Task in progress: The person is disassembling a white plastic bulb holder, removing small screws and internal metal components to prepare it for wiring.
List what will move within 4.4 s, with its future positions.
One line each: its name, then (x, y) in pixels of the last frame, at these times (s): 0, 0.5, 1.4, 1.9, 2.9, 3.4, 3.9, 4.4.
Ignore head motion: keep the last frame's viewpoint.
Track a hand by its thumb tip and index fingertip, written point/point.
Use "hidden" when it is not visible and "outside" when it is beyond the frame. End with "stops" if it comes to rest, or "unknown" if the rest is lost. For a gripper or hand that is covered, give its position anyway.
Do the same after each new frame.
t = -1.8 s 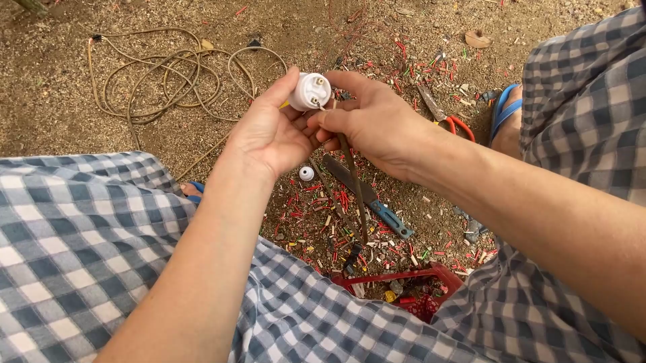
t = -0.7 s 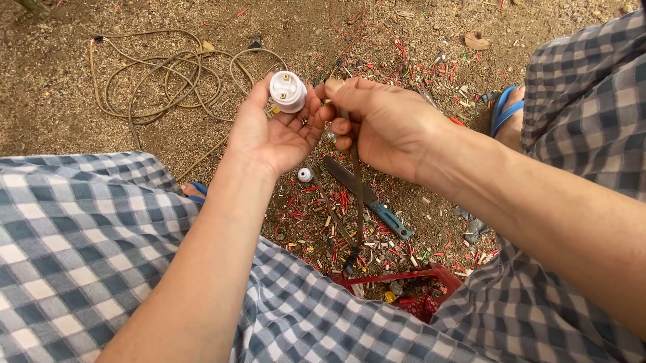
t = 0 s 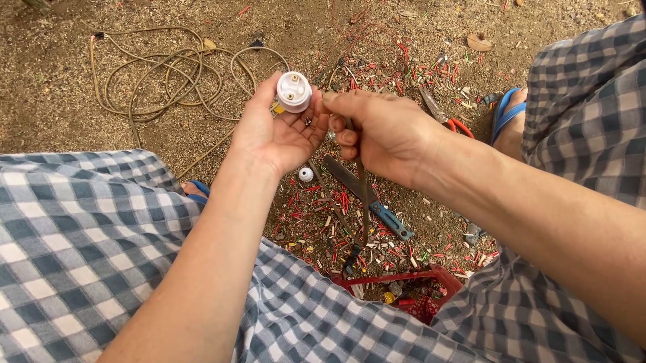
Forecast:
white plastic bulb holder body: (294, 92) (236, 97) (187, 120) stops
white plastic bulb holder cap: (305, 174) (305, 174) (305, 174) (223, 148) (332, 133) (307, 127) (310, 88) (306, 83)
long brown electrical cable: (361, 176) (391, 172) (377, 175) (356, 193) (382, 193) (383, 172) (410, 193) (364, 98)
left hand: (272, 72)/(305, 89) (212, 78)/(244, 90) (222, 133)/(238, 151) (220, 141)/(225, 157) (322, 97)/(343, 147) (301, 105)/(316, 127) (299, 71)/(326, 86) (291, 68)/(323, 83)
right hand: (327, 97)/(327, 105) (370, 92)/(352, 93) (353, 98)/(339, 105) (321, 115)/(318, 128) (341, 117)/(340, 135) (364, 82)/(362, 86) (347, 83)/(355, 64) (339, 95)/(337, 90)

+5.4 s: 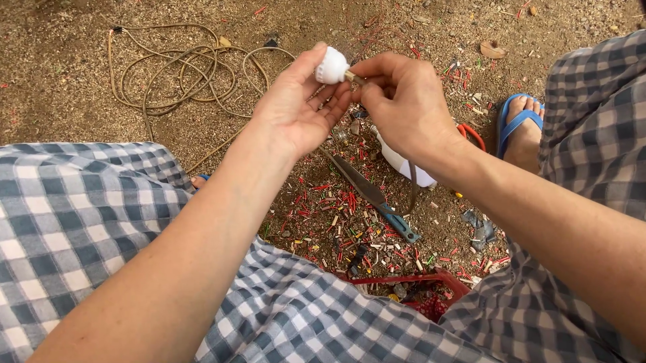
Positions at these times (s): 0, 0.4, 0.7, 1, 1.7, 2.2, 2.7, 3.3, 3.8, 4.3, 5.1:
white plastic bulb holder cap: (331, 66) (336, 85) (343, 89) (341, 95) (336, 101) (357, 131) (364, 147) (368, 145) (385, 142) (382, 148) (376, 156)
long brown electrical cable: (412, 171) (384, 162) (377, 162) (369, 162) (369, 164) (392, 185) (391, 188) (391, 188) (404, 182) (399, 187) (398, 194)
left hand: (320, 48)/(326, 53) (332, 68)/(337, 74) (333, 74)/(342, 82) (325, 89)/(334, 84) (330, 78)/(328, 89) (328, 76)/(325, 87) (328, 89)/(321, 83) (334, 98)/(328, 96) (336, 90)/(335, 87) (343, 108)/(341, 111) (338, 119)/(329, 128)
right hand: (369, 92)/(353, 76) (356, 107)/(364, 84) (354, 105)/(363, 86) (353, 113)/(363, 92) (344, 114)/(348, 95) (358, 112)/(348, 116) (357, 115)/(346, 127) (358, 115)/(350, 111) (360, 108)/(361, 112) (360, 114)/(361, 118) (358, 129)/(358, 132)

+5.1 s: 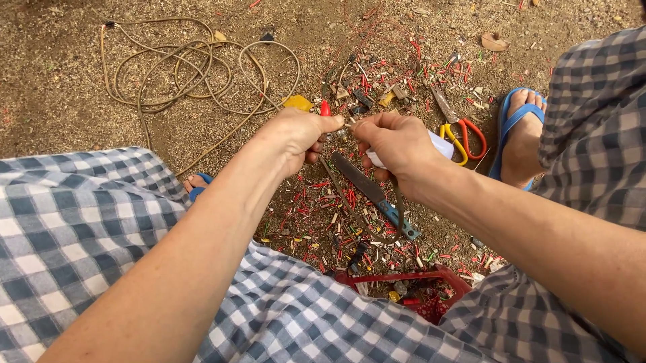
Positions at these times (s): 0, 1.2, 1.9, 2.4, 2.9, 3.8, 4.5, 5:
white plastic bulb holder cap: (376, 158) (391, 145) (389, 148) (384, 146) (380, 148) (381, 150) (392, 148) (390, 140)
long brown electrical cable: (398, 197) (410, 188) (403, 190) (410, 185) (415, 189) (396, 193) (402, 193) (397, 186)
left hand: (336, 121)/(327, 130) (344, 93)/(344, 132) (340, 112)/(346, 133) (341, 105)/(336, 131) (342, 109)/(334, 128) (340, 119)/(343, 130) (331, 123)/(341, 126) (347, 111)/(351, 106)
right hand: (356, 132)/(356, 134) (360, 108)/(370, 117) (354, 111)/(364, 124) (354, 114)/(362, 121) (352, 120)/(358, 126) (351, 114)/(355, 129) (363, 121)/(367, 130) (362, 109)/(366, 120)

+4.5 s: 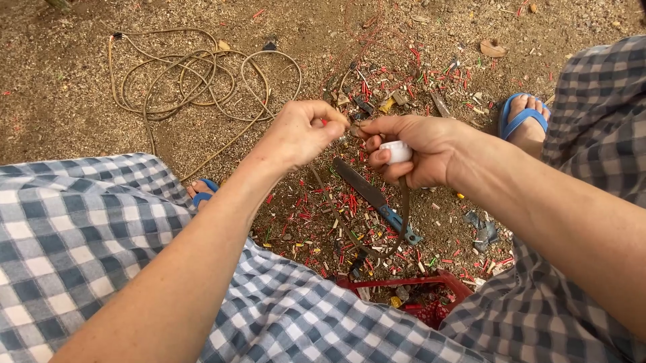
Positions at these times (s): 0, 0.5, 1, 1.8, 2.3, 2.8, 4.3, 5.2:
white plastic bulb holder cap: (396, 152) (394, 144) (395, 156) (383, 167) (385, 156) (389, 153) (364, 187) (381, 194)
long brown electrical cable: (405, 197) (400, 190) (402, 199) (402, 207) (398, 199) (402, 197) (361, 168) (379, 169)
left hand: (336, 127)/(345, 129) (352, 115)/(356, 110) (329, 109)/(328, 111) (348, 129)/(350, 132) (345, 117)/(348, 120) (346, 112)/(346, 129) (331, 108)/(327, 121) (332, 95)/(336, 112)
right hand: (368, 125)/(371, 134) (366, 113)/(370, 124) (370, 128)/(374, 136) (354, 138)/(359, 146) (359, 125)/(360, 135) (366, 122)/(368, 129) (346, 138)/(337, 153) (363, 133)/(361, 132)

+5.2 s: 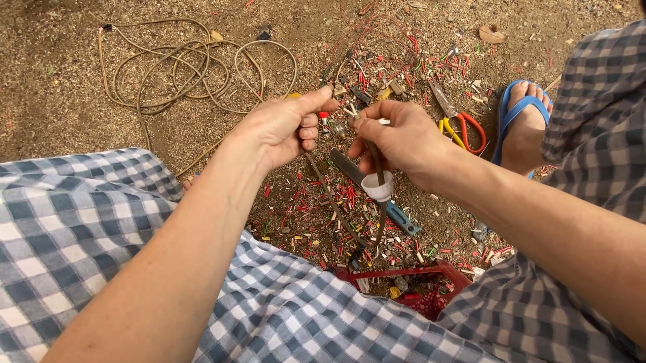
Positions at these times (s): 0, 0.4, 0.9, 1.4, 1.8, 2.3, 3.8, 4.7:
white plastic bulb holder body: (280, 155) (280, 155) (280, 155) (280, 155) (280, 155) (280, 155) (320, 69) (305, 123)
white plastic bulb holder cap: (378, 187) (379, 192) (381, 191) (384, 192) (387, 194) (392, 190) (374, 160) (359, 204)
long brown electrical cable: (376, 161) (377, 171) (380, 172) (383, 177) (387, 182) (392, 179) (380, 187) (365, 229)
left hand: (327, 87)/(332, 104) (337, 109)/(331, 121) (338, 113)/(332, 117) (339, 112)/(328, 120) (339, 118)/(328, 123) (283, 95)/(275, 100) (309, 61)/(337, 72) (305, 98)/(325, 113)
right hand: (359, 126)/(357, 124) (358, 131)/(357, 132) (358, 130)/(357, 130) (354, 135)/(354, 134) (356, 141)/(353, 140) (361, 135)/(358, 133) (348, 77)/(340, 63) (334, 130)/(318, 115)

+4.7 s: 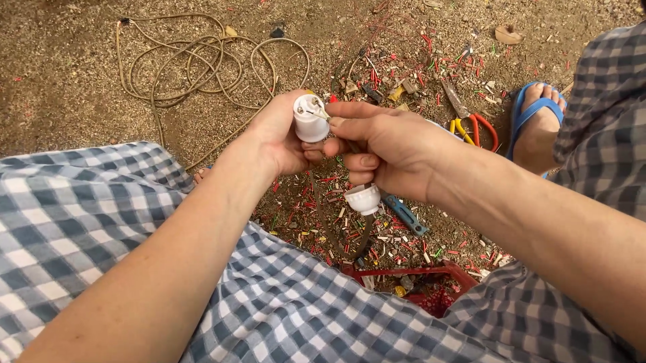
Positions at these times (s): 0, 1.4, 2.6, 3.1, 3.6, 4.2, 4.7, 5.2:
white plastic bulb holder body: (311, 118) (317, 132) (344, 116) (342, 111) (352, 113) (344, 117) (345, 118) (345, 123)
white plastic bulb holder cap: (363, 199) (379, 196) (392, 189) stops
long brown electrical cable: (368, 224) (388, 219) (394, 215) (391, 213) (391, 211) (395, 214) (400, 211) (402, 211)
left hand: (311, 93)/(331, 108) (326, 108)/(333, 118) (288, 112)/(302, 85) (289, 87)/(297, 79) (313, 30)/(319, 37) (294, 54)/(301, 50) (338, 94)/(338, 88) (339, 104)/(345, 97)
right hand: (339, 124)/(324, 109) (338, 132)/(331, 118) (359, 109)/(359, 128) (357, 104)/(356, 123) (372, 105)/(372, 122) (360, 113)/(367, 129) (357, 112)/(354, 131) (353, 116)/(352, 135)

